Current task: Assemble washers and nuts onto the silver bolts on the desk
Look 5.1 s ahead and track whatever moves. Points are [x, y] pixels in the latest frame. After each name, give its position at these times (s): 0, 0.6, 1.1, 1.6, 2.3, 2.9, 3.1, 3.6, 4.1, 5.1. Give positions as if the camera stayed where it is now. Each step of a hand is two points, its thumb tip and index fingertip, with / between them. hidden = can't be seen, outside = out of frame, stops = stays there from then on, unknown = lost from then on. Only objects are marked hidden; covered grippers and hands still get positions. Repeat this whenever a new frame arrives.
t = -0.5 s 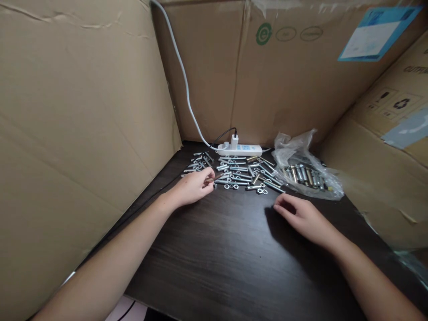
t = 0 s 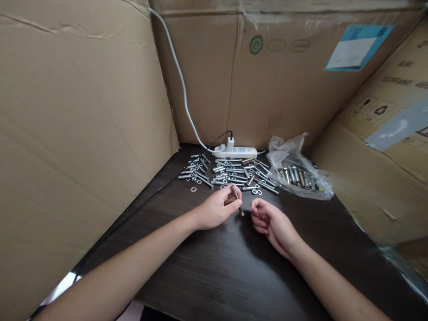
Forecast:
brass expansion sleeve: [229, 201] [222, 193] [209, 184] [222, 183] [237, 204] hidden hidden hidden hidden hidden
long metal bolt: [237, 201] [237, 193] [228, 202] [236, 195] [239, 202] [215, 193] [209, 190] [194, 185] [194, 189] [196, 189]
left hand: [243, 203]/[240, 202] [225, 196]/[223, 191] [213, 174]/[215, 179] [222, 180]/[223, 181] [241, 207]/[240, 213] [208, 169]/[203, 180] [199, 164]/[200, 173] [193, 190]/[196, 188] [191, 198]/[193, 194] [197, 194]/[194, 193]
right hand: [255, 210]/[254, 209] [244, 203]/[247, 217] [238, 210]/[242, 222] [243, 202]/[245, 215] [230, 223]/[239, 232] [236, 215]/[243, 228] stops

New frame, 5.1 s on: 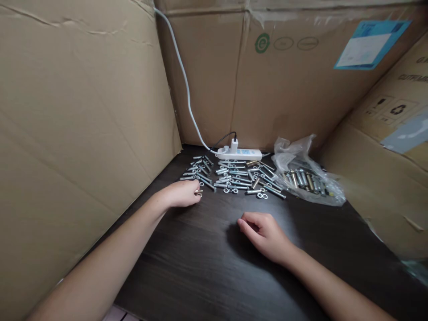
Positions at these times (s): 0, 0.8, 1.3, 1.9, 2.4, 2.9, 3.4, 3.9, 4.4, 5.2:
long metal bolt: [199, 192] [201, 191] [202, 195] [216, 202] [235, 210] [233, 212] [225, 216] [228, 216] [232, 216] [232, 222]
left hand: [199, 197]/[196, 196] [202, 197]/[200, 193] [199, 203]/[199, 199] [214, 211]/[212, 208] [244, 217]/[236, 217] [245, 224]/[234, 222] [226, 186]/[220, 198] [245, 208]/[240, 215] [226, 187]/[223, 196] [237, 198]/[235, 207]
right hand: [239, 222]/[250, 236] [239, 222]/[251, 235] [240, 223]/[251, 235] [240, 222]/[243, 230] [244, 221]/[241, 221] [242, 225]/[246, 228] [228, 255]/[233, 261] [237, 238]/[235, 242] [235, 239]/[240, 246] [236, 227]/[233, 229]

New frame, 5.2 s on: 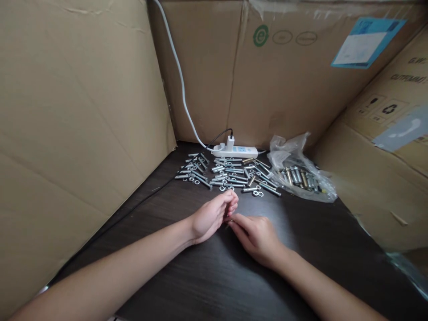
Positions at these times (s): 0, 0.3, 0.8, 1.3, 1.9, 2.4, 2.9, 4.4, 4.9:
long metal bolt: [228, 221] [233, 218] [242, 212] [241, 215] [240, 218] [239, 213] [237, 209] stops
flat silver washer: hidden hidden hidden hidden [242, 218] [239, 211] [238, 207] hidden [235, 211]
left hand: [234, 196]/[231, 206] [233, 199]/[231, 211] [241, 209]/[237, 224] [238, 203]/[245, 209] [242, 223]/[244, 220] [241, 220]/[242, 215] [240, 215]/[240, 209] [241, 220]/[238, 219] [238, 217]/[238, 220]
right hand: [232, 225]/[229, 228] [243, 215]/[239, 223] [246, 211]/[249, 227] [253, 200]/[248, 213] [261, 196]/[236, 200] [250, 202]/[239, 204] [243, 206]/[242, 213] [241, 212]/[245, 219] [242, 210]/[244, 218]

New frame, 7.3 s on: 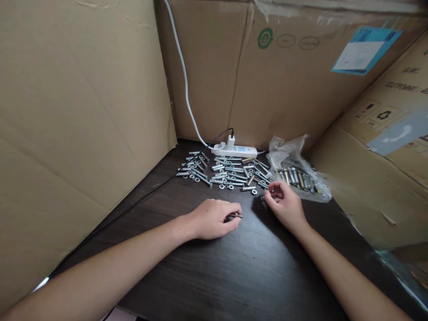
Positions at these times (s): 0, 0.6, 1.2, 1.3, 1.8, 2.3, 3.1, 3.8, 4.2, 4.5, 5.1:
brass expansion sleeve: [232, 215] [231, 210] [228, 207] [229, 208] hidden hidden hidden hidden hidden hidden [231, 204]
long metal bolt: [236, 215] [235, 210] [232, 206] [233, 207] [234, 210] hidden hidden hidden hidden hidden [235, 204]
thin spring washer: [237, 214] [235, 209] [232, 205] [232, 206] hidden hidden hidden hidden hidden hidden hidden
flat silver washer: [235, 214] [234, 209] [232, 205] [232, 206] hidden hidden hidden hidden hidden hidden hidden
left hand: [238, 220]/[239, 221] [238, 215]/[238, 215] [232, 212]/[233, 212] [234, 213]/[232, 213] [235, 217]/[235, 208] [237, 219]/[240, 214] [233, 213]/[235, 211] [237, 216]/[237, 213] [236, 217]/[241, 212] [237, 213]/[241, 210] [233, 208]/[235, 206]
right hand: [263, 192]/[269, 190] [287, 180]/[289, 181] [254, 200]/[256, 204] [243, 208]/[244, 213] [239, 213]/[238, 211] [241, 218]/[247, 223] [238, 214]/[239, 217] [241, 211]/[240, 218] [239, 213]/[242, 216] [241, 211]/[241, 215] [260, 197]/[265, 201]

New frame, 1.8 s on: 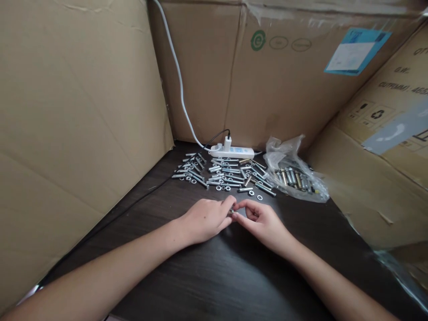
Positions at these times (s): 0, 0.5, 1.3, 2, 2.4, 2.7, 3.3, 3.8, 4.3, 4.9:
long metal bolt: [230, 212] hidden hidden hidden hidden hidden [231, 206] [229, 204] [232, 210] [230, 205]
small hex nut: hidden hidden hidden hidden hidden hidden hidden [250, 199] [238, 212] [236, 206]
left hand: [232, 219]/[232, 210] [233, 222]/[236, 216] [230, 216]/[231, 213] [233, 218]/[234, 215] [232, 219]/[238, 214] [233, 215]/[238, 212] [229, 211]/[231, 208] [227, 209]/[231, 207] [232, 214]/[231, 214] [232, 211]/[230, 209]
right hand: [235, 215]/[235, 213] [238, 220]/[243, 225] [234, 216]/[235, 219] [237, 213]/[237, 220] [235, 215]/[238, 218] [237, 213]/[238, 217] [257, 198]/[262, 203] [252, 202]/[250, 202] [240, 215]/[237, 209] [238, 212]/[233, 205]

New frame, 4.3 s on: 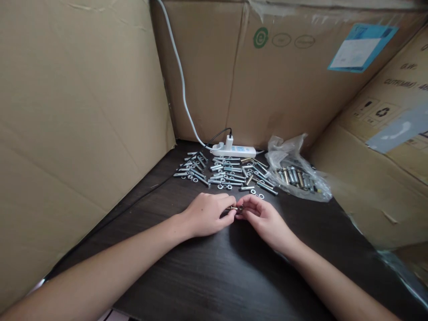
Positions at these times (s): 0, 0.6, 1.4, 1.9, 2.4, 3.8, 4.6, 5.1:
left hand: [233, 212]/[232, 212] [233, 209]/[232, 207] [234, 208]/[236, 209] [235, 210]/[237, 211] [236, 208]/[238, 206] [236, 211]/[236, 210] [237, 214]/[238, 212] [236, 215]/[237, 213]

